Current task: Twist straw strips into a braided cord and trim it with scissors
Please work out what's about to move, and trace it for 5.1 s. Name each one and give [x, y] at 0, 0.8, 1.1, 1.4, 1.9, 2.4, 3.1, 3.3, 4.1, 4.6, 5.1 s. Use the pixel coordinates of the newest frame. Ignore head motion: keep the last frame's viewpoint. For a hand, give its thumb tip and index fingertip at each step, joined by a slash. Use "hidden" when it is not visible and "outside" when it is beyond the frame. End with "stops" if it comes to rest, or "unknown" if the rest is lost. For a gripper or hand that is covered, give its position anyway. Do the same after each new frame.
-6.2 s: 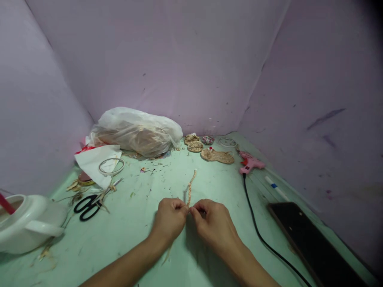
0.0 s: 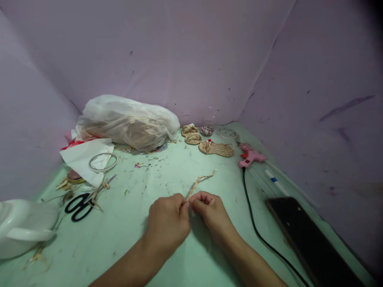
braided straw cord: [189, 195] [187, 198] [185, 201] [188, 197] [182, 195] [199, 200] [214, 218] [217, 223] [217, 226] [211, 216] [168, 196]
left hand: [187, 206]/[188, 213] [190, 208]/[187, 216] [183, 213]/[183, 218] [183, 208]/[183, 215] [182, 205]/[177, 207] [191, 211]/[186, 221] [207, 246]/[198, 255] [218, 268]/[202, 269] [213, 262]/[201, 267] [204, 245]/[194, 254] [165, 213]/[161, 226]
right hand: [191, 201]/[191, 204] [185, 205]/[188, 211] [186, 209]/[186, 215] [191, 205]/[188, 209] [184, 218]/[179, 222] [214, 175]/[210, 181] [216, 170]/[214, 181] [210, 174]/[210, 186] [215, 171]/[210, 182] [213, 167]/[210, 175] [177, 157]/[169, 168]

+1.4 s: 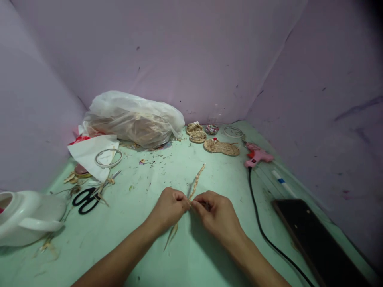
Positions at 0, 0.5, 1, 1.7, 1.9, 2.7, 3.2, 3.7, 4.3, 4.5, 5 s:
braided straw cord: [191, 195] [186, 193] [203, 198] [219, 217] [222, 221] [221, 224] [215, 214] [172, 193] [188, 208] [183, 201] [182, 197]
black-handled scissors: [95, 192] [95, 192] [95, 192] [95, 192] [95, 192] [95, 192] [95, 192] [95, 192] [95, 192] [100, 184] [119, 173]
left hand: [187, 205]/[187, 212] [185, 203]/[181, 204] [195, 209]/[190, 218] [211, 244]/[202, 252] [222, 266]/[207, 267] [217, 260]/[205, 264] [208, 243]/[197, 251] [169, 209]/[165, 222] [158, 214]/[166, 210] [89, 201]/[100, 196] [111, 184]/[114, 177]
right hand: [195, 203]/[192, 206] [188, 216]/[183, 219] [219, 174]/[214, 179] [221, 168]/[219, 180] [214, 173]/[214, 184] [219, 170]/[215, 181] [218, 165]/[215, 174] [181, 154]/[173, 165] [178, 193]/[179, 188] stops

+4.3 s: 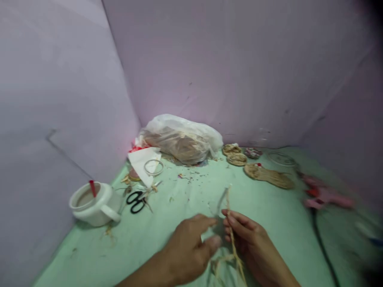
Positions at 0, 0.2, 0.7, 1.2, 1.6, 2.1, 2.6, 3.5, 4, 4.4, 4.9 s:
braided straw cord: [232, 235] [225, 226] [223, 221] [227, 233] [236, 234] [238, 238] [234, 239] [236, 237] stops
black-handled scissors: [143, 196] [146, 189] [163, 182] [193, 198] [205, 225] [209, 234] [208, 233] [191, 204] [209, 229] [209, 227] [210, 230]
left hand: [202, 232]/[207, 230] [141, 203]/[147, 200] [160, 191]/[161, 186] [192, 207]/[196, 199] [208, 235]/[213, 224] [199, 249]/[211, 224] [201, 250]/[213, 224] [194, 223]/[198, 205] [204, 244]/[212, 220] [202, 242]/[212, 220] [200, 243]/[213, 225]
right hand: [221, 215]/[218, 210] [221, 214]/[218, 209] [220, 213]/[217, 210] [221, 215]/[219, 211] [229, 221]/[225, 217] [232, 228]/[230, 226] [229, 233]/[225, 226] [231, 229]/[227, 223] [233, 234]/[228, 223] [232, 233]/[226, 220] [235, 235]/[229, 229]

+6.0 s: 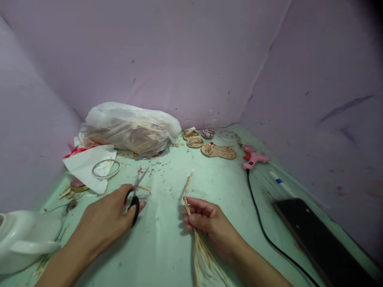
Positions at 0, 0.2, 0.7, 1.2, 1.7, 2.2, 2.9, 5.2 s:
braided straw cord: [189, 214] [190, 215] [189, 218] [189, 219] [179, 234] [173, 230] [195, 210] [187, 208]
black-handled scissors: [135, 194] [166, 215] [174, 218] [173, 220] [160, 205] [156, 201] [175, 213] hidden
left hand: [138, 201]/[135, 195] [155, 227]/[166, 206] [163, 236]/[173, 209] [158, 238]/[174, 214] [174, 211]/[166, 201] [171, 209]/[161, 198] [168, 230]/[175, 198] unknown
right hand: [186, 218]/[184, 200] [186, 219]/[186, 208] [185, 223]/[185, 215] [185, 224]/[186, 220] [179, 241]/[172, 219] [176, 233]/[174, 229] [192, 210]/[192, 207] [185, 221]/[183, 206]

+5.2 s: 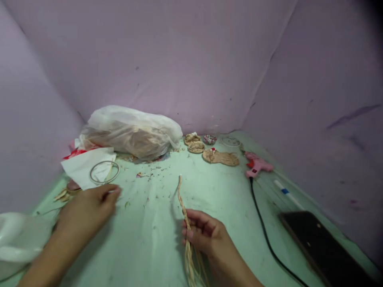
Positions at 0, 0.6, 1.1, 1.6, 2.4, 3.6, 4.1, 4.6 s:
braided straw cord: [187, 222] [162, 237] [171, 248] [171, 244] [164, 259] [196, 233] [193, 223] [194, 229]
black-handled scissors: hidden [75, 221] [75, 221] [75, 221] [75, 221] hidden [82, 211] [119, 220]
right hand: [184, 237]/[183, 220] [177, 253]/[170, 257] [168, 256]/[168, 259] [173, 249]/[168, 253] [174, 241]/[165, 255] [189, 229]/[187, 222] [186, 230]/[185, 225] [189, 231]/[184, 222]

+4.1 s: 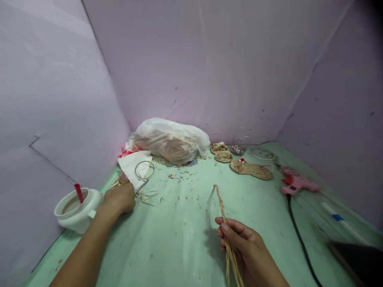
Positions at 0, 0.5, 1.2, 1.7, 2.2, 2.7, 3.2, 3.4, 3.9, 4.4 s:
braided straw cord: [224, 220] [226, 224] [229, 223] [227, 225] [228, 223] [227, 222] [223, 224] [216, 228] [202, 222] [214, 229]
black-handled scissors: [134, 193] [161, 204] [213, 226] [207, 222] [206, 221] [138, 185] [137, 190] [137, 193] stops
right hand: [219, 224]/[216, 221] [223, 224]/[216, 217] [224, 231]/[223, 218] [221, 229]/[220, 219] [224, 226]/[223, 216] [224, 224]/[222, 216] [219, 227]/[217, 219] [217, 235]/[209, 225] [219, 228]/[210, 231] [213, 238]/[211, 233]

